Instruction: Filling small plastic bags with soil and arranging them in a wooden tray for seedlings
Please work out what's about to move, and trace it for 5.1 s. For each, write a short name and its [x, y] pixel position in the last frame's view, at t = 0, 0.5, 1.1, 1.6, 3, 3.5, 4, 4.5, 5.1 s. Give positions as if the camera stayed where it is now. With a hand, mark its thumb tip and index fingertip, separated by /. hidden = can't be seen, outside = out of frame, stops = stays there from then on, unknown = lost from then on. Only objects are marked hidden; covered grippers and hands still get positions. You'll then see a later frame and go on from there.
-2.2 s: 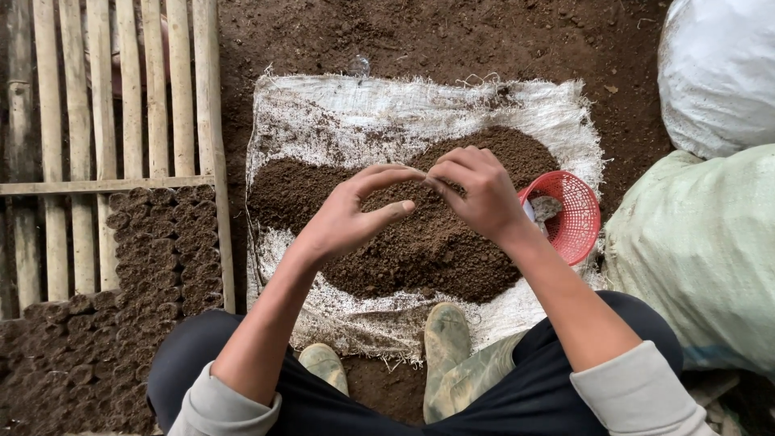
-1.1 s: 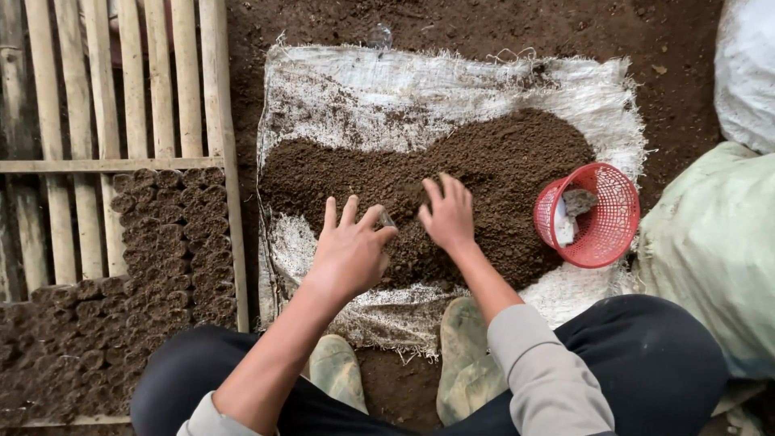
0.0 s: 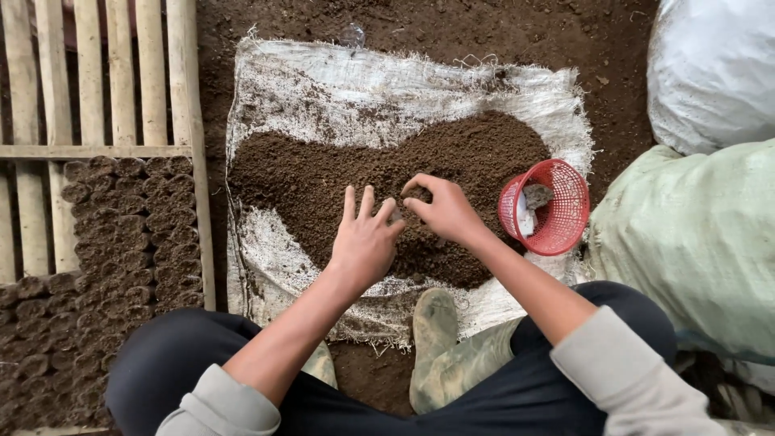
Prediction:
left hand: [386, 242]/[393, 224] [388, 240]/[393, 222] [388, 237]/[392, 221] [388, 237]/[392, 220] [389, 238]/[390, 220] [389, 237]/[391, 225] [395, 239]/[397, 226] [401, 238]/[398, 227] [403, 237]/[402, 224]
right hand: [410, 203]/[404, 194] [405, 189]/[396, 186] [407, 249]/[403, 199] [394, 232]/[399, 201] [407, 205]/[402, 189] [412, 212]/[414, 195] [419, 232]/[412, 220] [411, 200]/[404, 189] [437, 217]/[414, 212]

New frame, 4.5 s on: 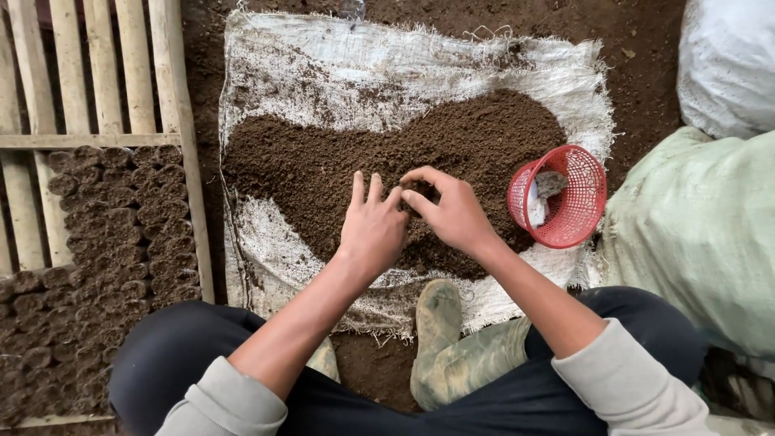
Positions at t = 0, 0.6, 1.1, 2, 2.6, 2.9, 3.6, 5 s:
small clear plastic seedling bag: [404, 202] [409, 200] [411, 202] [410, 179] [398, 181] [397, 178] [398, 179] [403, 185]
left hand: [399, 230]/[396, 218] [401, 229]/[401, 215] [402, 231]/[401, 216] [390, 201]/[385, 165] [416, 203]/[413, 166] [415, 194]/[414, 173] [411, 201]/[417, 167] [412, 202]/[418, 168]
right hand: [408, 192]/[401, 180] [436, 209]/[413, 203] [427, 219]/[415, 207] [418, 181]/[415, 193] [429, 172]/[413, 159] [418, 189]/[405, 186] [422, 180]/[402, 166] [421, 188]/[413, 158]

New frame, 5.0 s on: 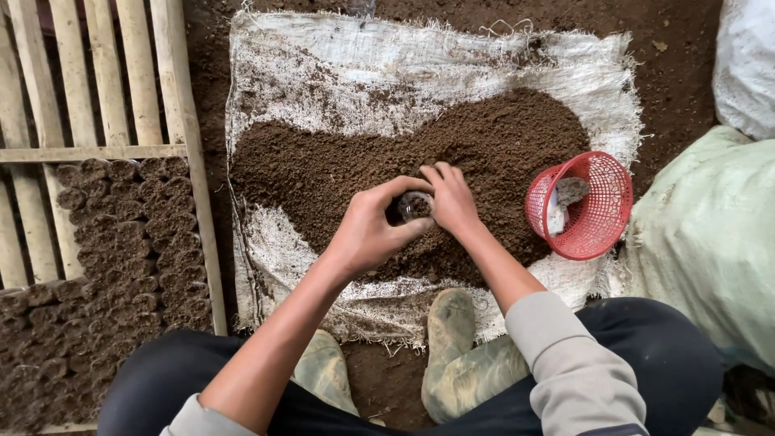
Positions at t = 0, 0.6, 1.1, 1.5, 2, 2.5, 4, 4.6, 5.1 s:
small clear plastic seedling bag: [414, 207] [420, 204] [414, 202] [411, 202] [408, 203] [411, 203] [400, 195] [404, 197] [410, 200]
left hand: [423, 225]/[429, 189] [422, 227]/[432, 193] [416, 222]/[427, 197] [424, 222]/[424, 208] [424, 225]/[422, 211] [421, 227]/[433, 197] [418, 208]/[428, 179] [419, 210]/[427, 188] [422, 214]/[423, 187]
right hand: [432, 197]/[424, 167] [437, 203]/[437, 205] [457, 201]/[443, 183] [430, 216]/[417, 197] [431, 218]/[415, 202] [432, 203]/[435, 183] [429, 201]/[419, 199] [430, 195]/[419, 190] [447, 214]/[449, 180]

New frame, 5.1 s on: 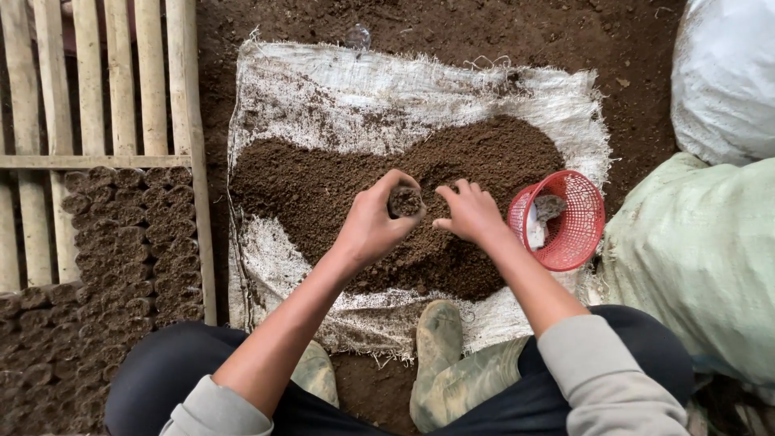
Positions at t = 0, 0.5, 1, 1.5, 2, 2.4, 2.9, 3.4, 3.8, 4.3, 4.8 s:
right hand: [438, 222]/[440, 191] [419, 242]/[435, 236] [430, 216]/[430, 208] [441, 190]/[430, 179] [434, 203]/[420, 187] [450, 198]/[439, 180] [419, 200]/[412, 185] [421, 214]/[419, 207] [435, 199]/[424, 196] [436, 201]/[418, 192] [435, 202]/[414, 187]

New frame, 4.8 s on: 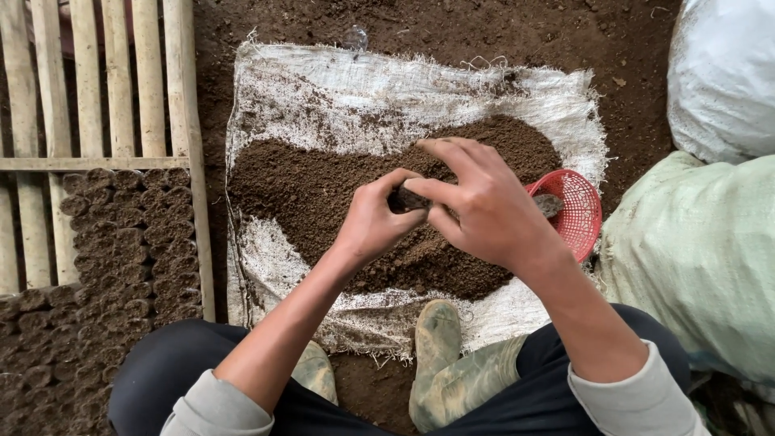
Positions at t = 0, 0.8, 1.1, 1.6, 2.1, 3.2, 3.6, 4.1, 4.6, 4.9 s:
small clear plastic seedling bag: [409, 197] [408, 196] [407, 192] [387, 200] [367, 205] [374, 223] [378, 209] [390, 200] stops
left hand: [424, 214]/[426, 186] [422, 214]/[427, 188] [414, 213]/[422, 181] [400, 217]/[406, 187] [373, 229]/[381, 195] [394, 247]/[391, 215] [396, 230]/[392, 205] [399, 232]/[398, 194] [398, 224]/[394, 194] [402, 226]/[397, 202]
right hand: [432, 198]/[410, 183] [436, 205]/[417, 200] [423, 170]/[417, 153] [426, 199]/[430, 174] [399, 216]/[399, 202] [410, 232]/[381, 193] [403, 218]/[372, 182] [419, 192]/[401, 168] [439, 209]/[411, 196] [430, 226]/[402, 217]

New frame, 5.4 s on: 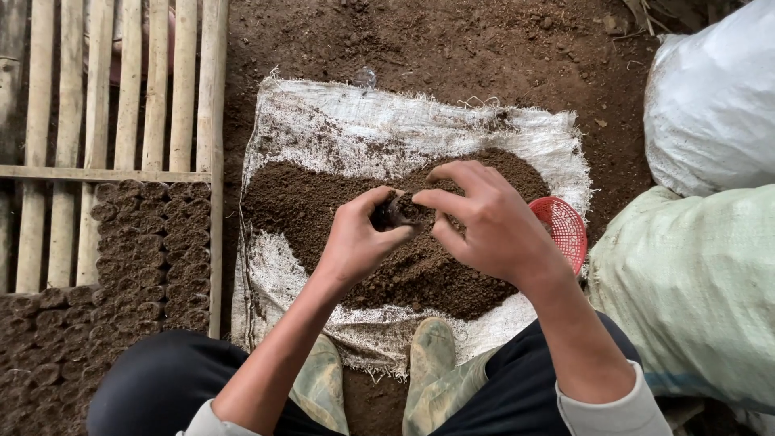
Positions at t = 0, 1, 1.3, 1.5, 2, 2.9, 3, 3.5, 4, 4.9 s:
left hand: [410, 235]/[406, 206] [412, 233]/[408, 203] [414, 233]/[412, 202] [409, 231]/[408, 200] [417, 220]/[404, 166] [405, 212]/[407, 200] [403, 212]/[411, 194] [395, 223]/[406, 196] [393, 222]/[405, 191] [404, 223]/[403, 193]
right hand: [440, 212]/[416, 202] [449, 217]/[411, 197] [439, 228]/[405, 211] [434, 208]/[413, 190] [426, 191]/[422, 199] [429, 205]/[395, 190] [423, 207]/[395, 197] [431, 185]/[403, 183] [391, 268]/[401, 245] [395, 249]/[401, 228]

